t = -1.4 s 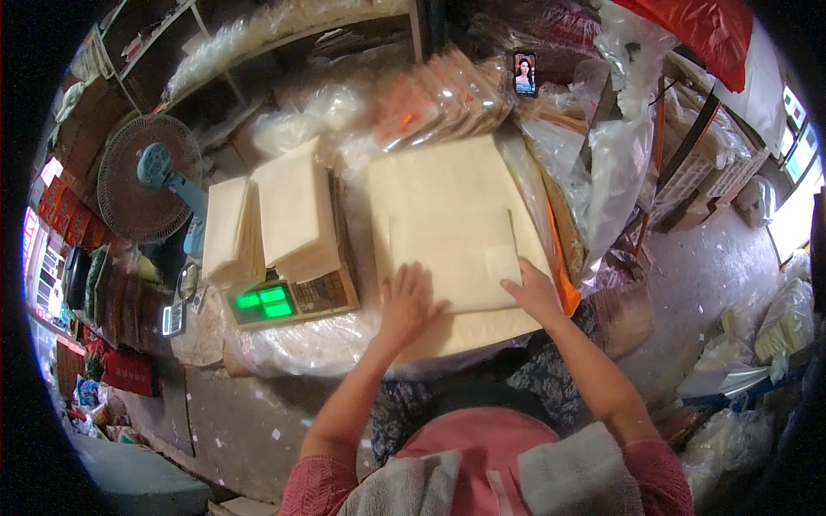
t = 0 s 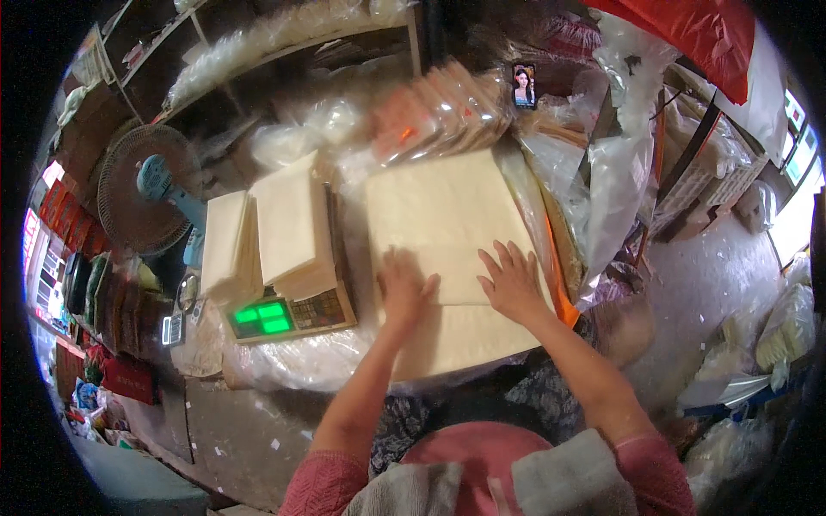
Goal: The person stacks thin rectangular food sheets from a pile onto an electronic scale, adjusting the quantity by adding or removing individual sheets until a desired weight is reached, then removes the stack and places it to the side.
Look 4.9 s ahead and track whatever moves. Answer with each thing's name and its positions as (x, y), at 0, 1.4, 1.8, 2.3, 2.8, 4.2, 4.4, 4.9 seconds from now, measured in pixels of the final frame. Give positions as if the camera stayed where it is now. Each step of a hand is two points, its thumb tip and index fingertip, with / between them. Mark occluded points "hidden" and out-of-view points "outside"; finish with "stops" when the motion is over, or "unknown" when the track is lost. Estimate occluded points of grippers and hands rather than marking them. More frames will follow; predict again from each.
cream folded food sheet: (454, 275) (281, 224) (281, 224) (281, 224) (281, 224) hidden hidden hidden
cream folded food sheet: (225, 239) (228, 237) (225, 235) (223, 240) (214, 213) (283, 223) stops
left hand: (433, 279)/(405, 251) (222, 255)/(208, 256) (207, 247)/(204, 248) (223, 260)/(216, 266) (197, 231)/(191, 225) (403, 370)/(377, 336) (415, 380)/(382, 340) (425, 366)/(418, 349)
right hand: (481, 279)/(484, 251) (481, 303)/(479, 275) (480, 304)/(477, 277) (472, 303)/(472, 277) (477, 304)/(477, 277) (443, 370)/(434, 350) (441, 368)/(436, 355) (440, 352)/(433, 329)

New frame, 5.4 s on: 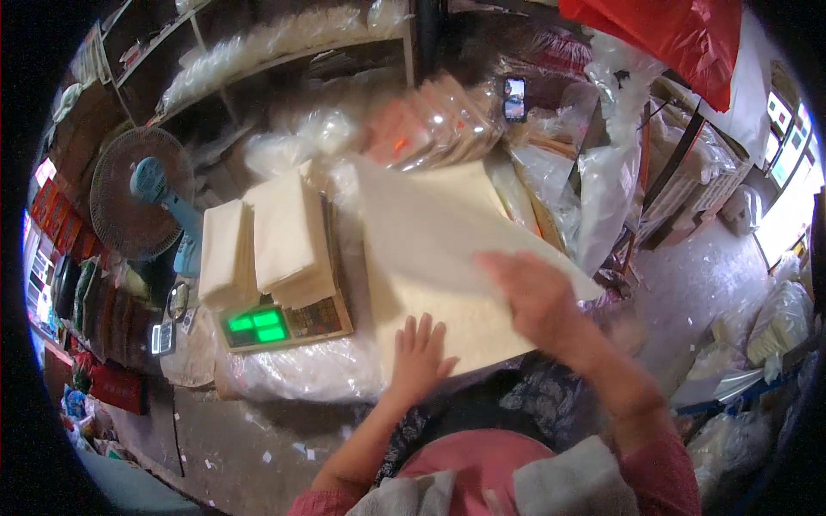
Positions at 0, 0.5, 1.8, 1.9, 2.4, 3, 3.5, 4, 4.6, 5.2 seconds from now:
thin cream food sheet: (452, 235) (453, 274) (448, 268) (447, 267) (441, 268) (463, 252) (451, 283) (445, 273) (450, 270) (452, 283)
left hand: (454, 359)/(440, 326) (449, 362)/(445, 345) (375, 306)/(368, 299) (377, 305)/(367, 296) (432, 329)/(413, 297) (409, 304)/(411, 287) (403, 336)/(405, 330) (443, 331)/(421, 287) (403, 283)/(392, 273) (436, 289)/(417, 263)
right hand: (501, 290)/(482, 264) (485, 359)/(466, 342) (522, 274)/(528, 275) (521, 272)/(528, 273) (496, 279)/(503, 248) (444, 300)/(430, 267) (495, 328)/(495, 317) (479, 300)/(496, 251) (499, 291)/(510, 291) (480, 287)/(478, 259)

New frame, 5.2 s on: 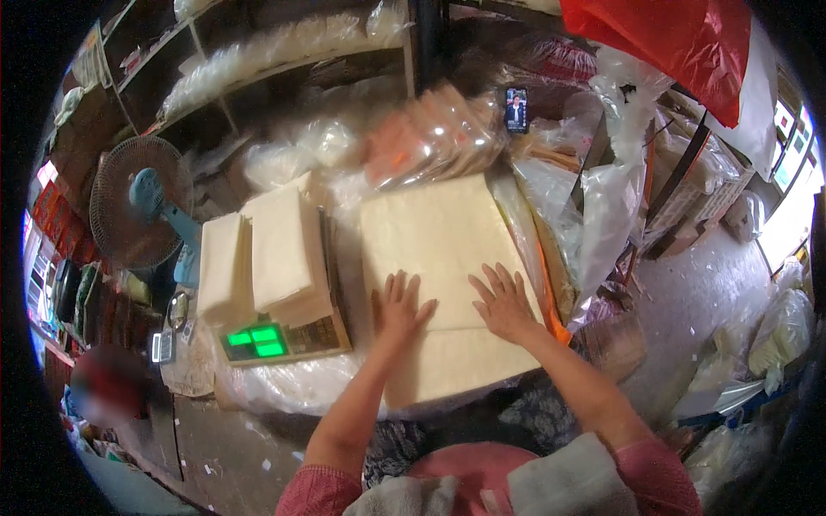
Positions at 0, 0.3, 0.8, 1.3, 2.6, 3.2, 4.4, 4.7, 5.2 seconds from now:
thin cream food sheet: (449, 299) (420, 296) (275, 229) (281, 241) (281, 241) hidden hidden hidden hidden
cream folded food sheet: (219, 258) (219, 258) (219, 258) (223, 263) (215, 240) (271, 218) (275, 240) stops
left hand: (433, 306)/(414, 280) (420, 320)/(388, 297) (265, 262)/(252, 238) (222, 271)/(209, 282) (198, 257)/(196, 255) (251, 240)/(249, 221) (389, 393)/(371, 368) (383, 397)/(369, 377) (381, 389)/(375, 375)
right hand: (477, 304)/(475, 276) (453, 329)/(462, 305) (468, 322)/(471, 294) (469, 323)/(471, 296) (468, 322)/(472, 296) (469, 322)/(472, 296) (443, 394)/(431, 378) (439, 390)/(435, 383) (433, 380)/(430, 372)

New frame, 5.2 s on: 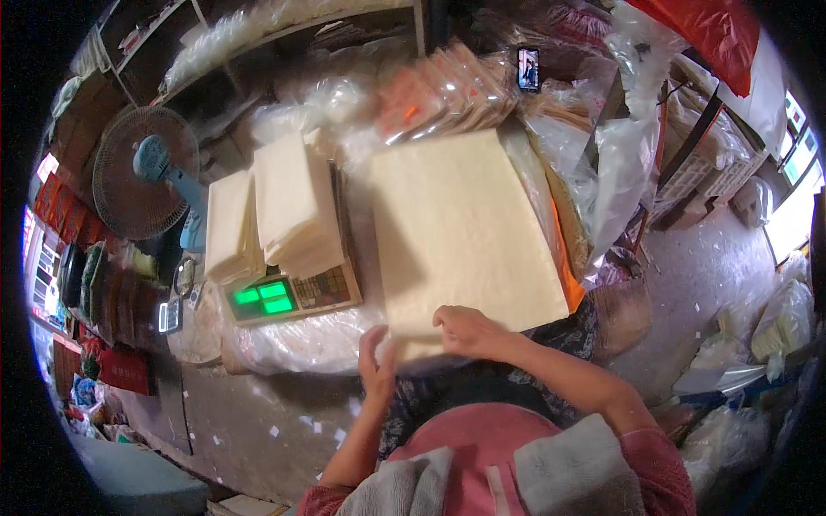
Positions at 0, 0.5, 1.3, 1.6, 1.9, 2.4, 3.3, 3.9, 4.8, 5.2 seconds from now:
thin cream food sheet: (462, 232) (463, 230) (461, 231) (461, 231) (462, 229) (467, 190) (463, 264) (461, 252) (455, 243) (456, 242)
left hand: (393, 344)/(386, 330) (385, 336)/(383, 325) (390, 314)/(387, 308) (384, 306)/(391, 313) (421, 323)/(417, 312) (425, 328)/(430, 303) (394, 323)/(401, 314) (385, 314)/(388, 308) (440, 308)/(430, 272) (391, 303)/(397, 280)
right hand: (446, 335)/(442, 326) (441, 323)/(448, 317) (434, 330)/(456, 313) (435, 326)/(459, 314) (441, 305)/(446, 298) (487, 265)/(482, 252) (613, 422)/(591, 420) (554, 285)/(540, 289) (509, 263)/(512, 227) (490, 281)/(488, 254)

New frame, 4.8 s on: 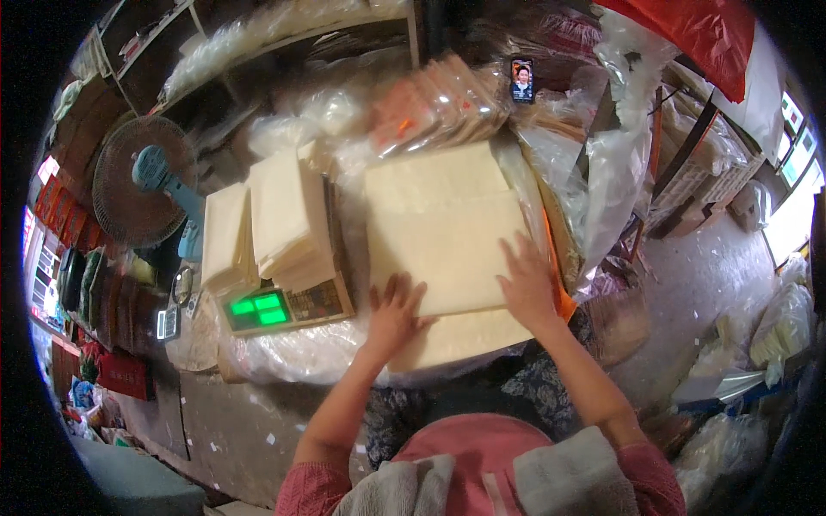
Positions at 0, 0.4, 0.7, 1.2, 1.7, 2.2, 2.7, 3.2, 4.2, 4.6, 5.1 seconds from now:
thin cream food sheet: (449, 255) (450, 255) (453, 249) (448, 270) (450, 265) (453, 253) (456, 261) (422, 248) (286, 202) (286, 202) hidden
cream folded food sheet: (223, 230) (223, 230) (223, 230) (223, 230) (223, 230) (223, 230) (223, 230) (223, 230) (224, 226) (232, 220) (242, 167)
left hand: (433, 320)/(423, 285) (384, 315)/(390, 292) (379, 282)/(358, 256) (407, 317)/(399, 296) (435, 321)/(421, 276) (407, 259)/(384, 240) (440, 269)/(421, 244) (419, 290)/(385, 254) (229, 248)/(215, 259) (229, 239)/(216, 241) (223, 195)/(220, 177)
right hand: (501, 276)/(504, 241) (482, 295)/(480, 267) (466, 289)/(446, 258) (504, 299)/(507, 297) (479, 303)/(484, 247) (504, 268)/(517, 264) (484, 263)/(485, 235) (473, 293)/(476, 268) (479, 291)/(478, 265) stops

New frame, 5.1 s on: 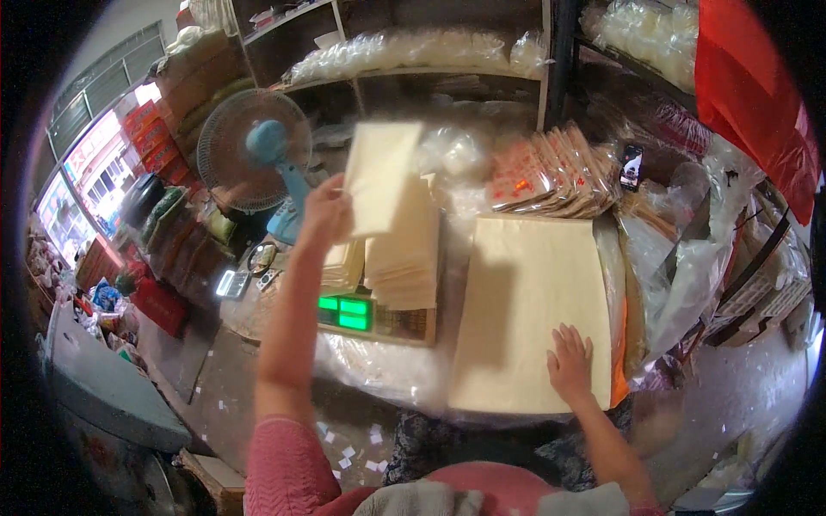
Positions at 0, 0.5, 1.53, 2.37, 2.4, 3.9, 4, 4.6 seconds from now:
cream folded food sheet: (379, 178) (401, 217) stops
stack of folded cream food sheets: (341, 262) (341, 262) (351, 201) (325, 214) (318, 212) (270, 239) (264, 241) (235, 263)
left hand: (348, 195)/(347, 176) (320, 245)/(310, 238) (298, 258)/(288, 265) (310, 218)/(319, 219) (308, 212)/(316, 213) (269, 223)/(278, 219) (257, 235)/(264, 222) (229, 278)/(239, 274)
right hand: (551, 356)/(559, 333) (615, 222)/(626, 196) (632, 189)/(648, 167) (664, 324)/(677, 301) (667, 328)/(680, 305) (479, 281)/(485, 277) (485, 220)/(478, 230) (417, 225)/(426, 235)

